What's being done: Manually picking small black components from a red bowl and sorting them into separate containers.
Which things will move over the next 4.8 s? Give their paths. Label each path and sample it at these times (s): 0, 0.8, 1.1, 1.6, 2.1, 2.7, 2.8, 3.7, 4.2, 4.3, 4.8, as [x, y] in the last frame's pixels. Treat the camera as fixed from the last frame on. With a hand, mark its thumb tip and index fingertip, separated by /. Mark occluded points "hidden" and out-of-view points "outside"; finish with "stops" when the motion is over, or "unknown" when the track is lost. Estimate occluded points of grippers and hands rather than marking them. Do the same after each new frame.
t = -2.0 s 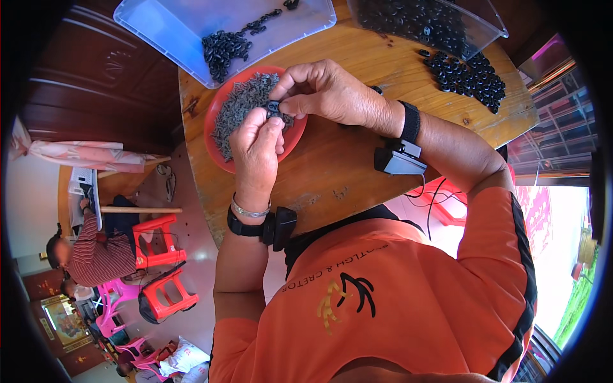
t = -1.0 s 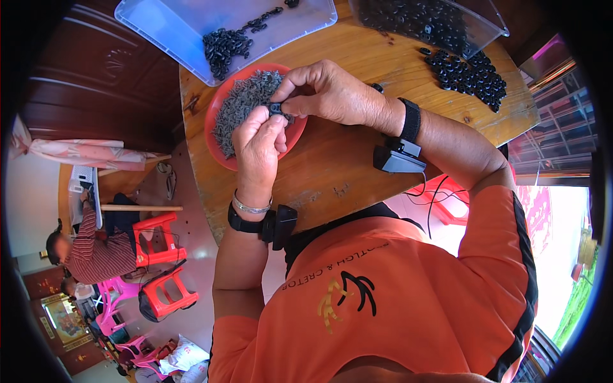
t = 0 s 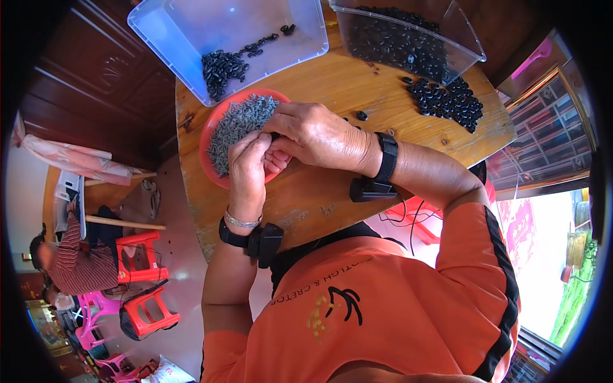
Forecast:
small black plastic base piece: hidden [305, 128] [305, 129] [298, 135] [289, 144] [257, 132] [250, 130] [249, 130] [252, 129] [256, 131] [265, 133]
left hand: [262, 132]/[280, 144] [254, 130]/[270, 134] [250, 130]/[266, 136] [254, 130]/[268, 136] [285, 141]/[285, 149] [268, 137]/[268, 144] [252, 131]/[254, 137] [252, 130]/[260, 131] [256, 131]/[262, 133] [258, 131]/[266, 135] [266, 135]/[272, 139]
right hand: [280, 144]/[272, 131] [367, 19]/[368, 13] [312, 126]/[308, 114] [316, 123]/[313, 117] [295, 141]/[287, 137] [297, 101]/[293, 97] [312, 88]/[309, 83] [296, 144]/[297, 136] [286, 131]/[286, 126] [284, 132]/[284, 129] [280, 131]/[284, 131]

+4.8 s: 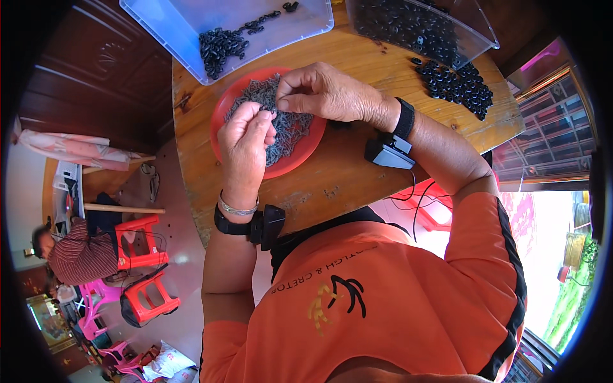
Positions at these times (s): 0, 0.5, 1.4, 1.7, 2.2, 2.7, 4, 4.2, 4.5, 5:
small black plastic base piece: [265, 109] [267, 108] [270, 109] [269, 109] [274, 110] [278, 113] [250, 105] [250, 105] [245, 106] [238, 103]
small black plastic cap piece: hidden hidden hidden hidden hidden hidden [345, 100] [339, 94] [316, 76] [257, 107]
tiny gray pin: [275, 108] [278, 97] [273, 105] [271, 107] [276, 107] [278, 109] hidden hidden hidden [243, 96]
left hand: [266, 112]/[273, 117] [269, 112]/[273, 121] [269, 112]/[273, 120] [269, 111]/[275, 121] [270, 112]/[276, 119] [277, 118]/[277, 131] [249, 105]/[258, 116] [251, 105]/[258, 116] [246, 105]/[256, 116] [234, 104]/[248, 112]
right hand: [282, 108]/[286, 109] [285, 101]/[285, 100] [282, 106]/[283, 103] [279, 106]/[280, 104] [284, 107]/[285, 106] [290, 112]/[291, 107] [350, 101]/[350, 94] [343, 96]/[345, 89] [318, 73]/[315, 71] [266, 103]/[255, 103]

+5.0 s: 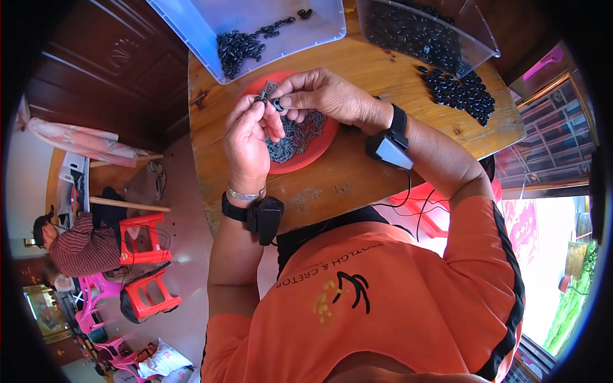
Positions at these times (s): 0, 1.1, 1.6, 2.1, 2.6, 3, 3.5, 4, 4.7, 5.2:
small black plastic base piece: [261, 100] [265, 101] [263, 102] [267, 102] [272, 103] [274, 105] stops
small black plastic cap piece: [278, 104] [279, 103] [282, 103] [279, 92] [279, 89] [280, 90] [280, 90] [280, 94] [277, 99] [277, 99]
left hand: [254, 102]/[267, 110] [257, 105]/[272, 112] [254, 105]/[271, 111] [265, 104]/[278, 109] [274, 106]/[281, 117] [276, 108]/[278, 120] stops
right hand: [283, 103]/[273, 103] [287, 96]/[275, 95] [291, 96]/[282, 96] [290, 92]/[282, 87] [289, 91]/[282, 86] [290, 91]/[281, 87] [290, 92]/[282, 87] [289, 94]/[280, 88] [286, 100]/[277, 95] [286, 100]/[278, 95]

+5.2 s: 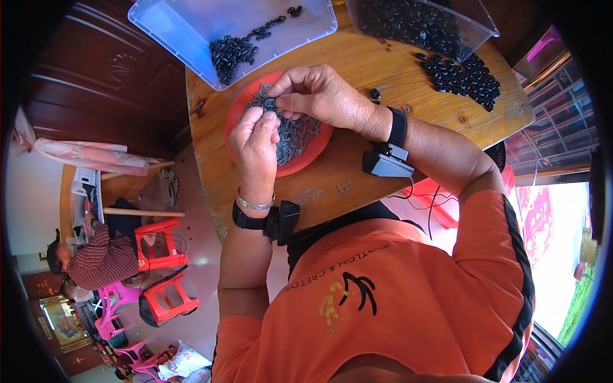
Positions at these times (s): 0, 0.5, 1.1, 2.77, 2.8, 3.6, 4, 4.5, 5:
small black plastic base piece: [269, 111] [268, 111] [266, 106] [270, 114] [270, 114] [278, 118] [304, 19] hidden hidden
small black plastic cap piece: [270, 102] [269, 104] [266, 102] [270, 112] [271, 112] [280, 116] [305, 18] hidden hidden
left hand: [271, 114]/[274, 124] [271, 113]/[275, 124] [266, 109]/[275, 115] [257, 112]/[275, 119] [257, 112]/[274, 118] [265, 117]/[281, 134] [254, 113]/[274, 122] [256, 111]/[274, 118] [240, 106]/[260, 112]
right hand: [278, 102]/[270, 98] [279, 104]/[270, 100] [278, 116]/[266, 104] [280, 124]/[265, 104] [280, 125]/[265, 104] [282, 128]/[274, 117] [317, 25]/[316, 13] [373, 64]/[370, 56] [373, 88]/[366, 77]

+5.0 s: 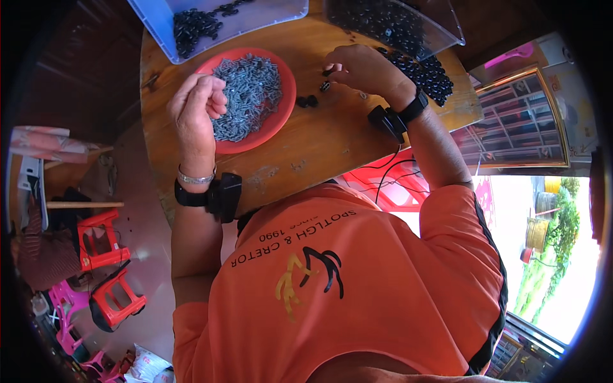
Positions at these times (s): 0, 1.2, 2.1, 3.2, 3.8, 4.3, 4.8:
handful of small black plastic pieces: [228, 9] [221, 12] [304, 65] [310, 75] [310, 75] [310, 75] hidden
small black plastic clip piece: hidden hidden hidden [259, 45] [228, 78] [218, 79] [213, 81]
left hand: [204, 77]/[222, 85] [214, 80]/[227, 90] [226, 80]/[236, 91] [228, 79]/[237, 88] [229, 82]/[237, 84] [220, 82]/[226, 88] [215, 85]/[214, 85]
right hand: [332, 74]/[326, 63] [222, 16]/[216, 16] [295, 54]/[290, 53] [263, 43]/[256, 40] [238, 80]/[232, 74] [301, 42]/[294, 39] [263, 89]/[261, 83]

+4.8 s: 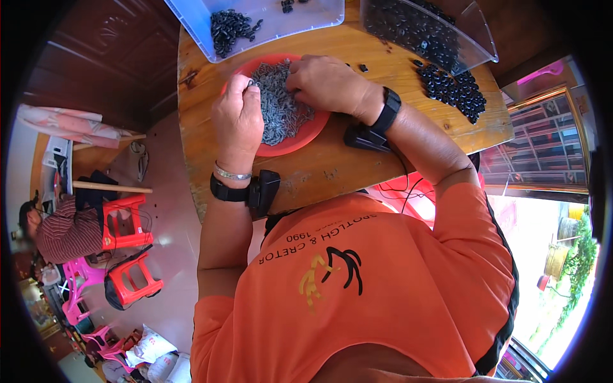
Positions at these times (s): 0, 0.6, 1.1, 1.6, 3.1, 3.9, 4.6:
small black plastic clip piece: [252, 83] [258, 87] [280, 98] [263, 92] [278, 97] stops
tiny gray pin: hidden [278, 82] [281, 93] [277, 88] [282, 94] stops
left hand: [254, 88]/[253, 88] [260, 90]/[264, 96] [277, 101]/[277, 99] [260, 93]/[267, 98] [279, 102]/[274, 102] stops
right hand: [301, 94]/[298, 88] [286, 86]/[280, 86] [288, 98]/[286, 98] [284, 92]/[279, 89] [295, 96]/[291, 91] stops

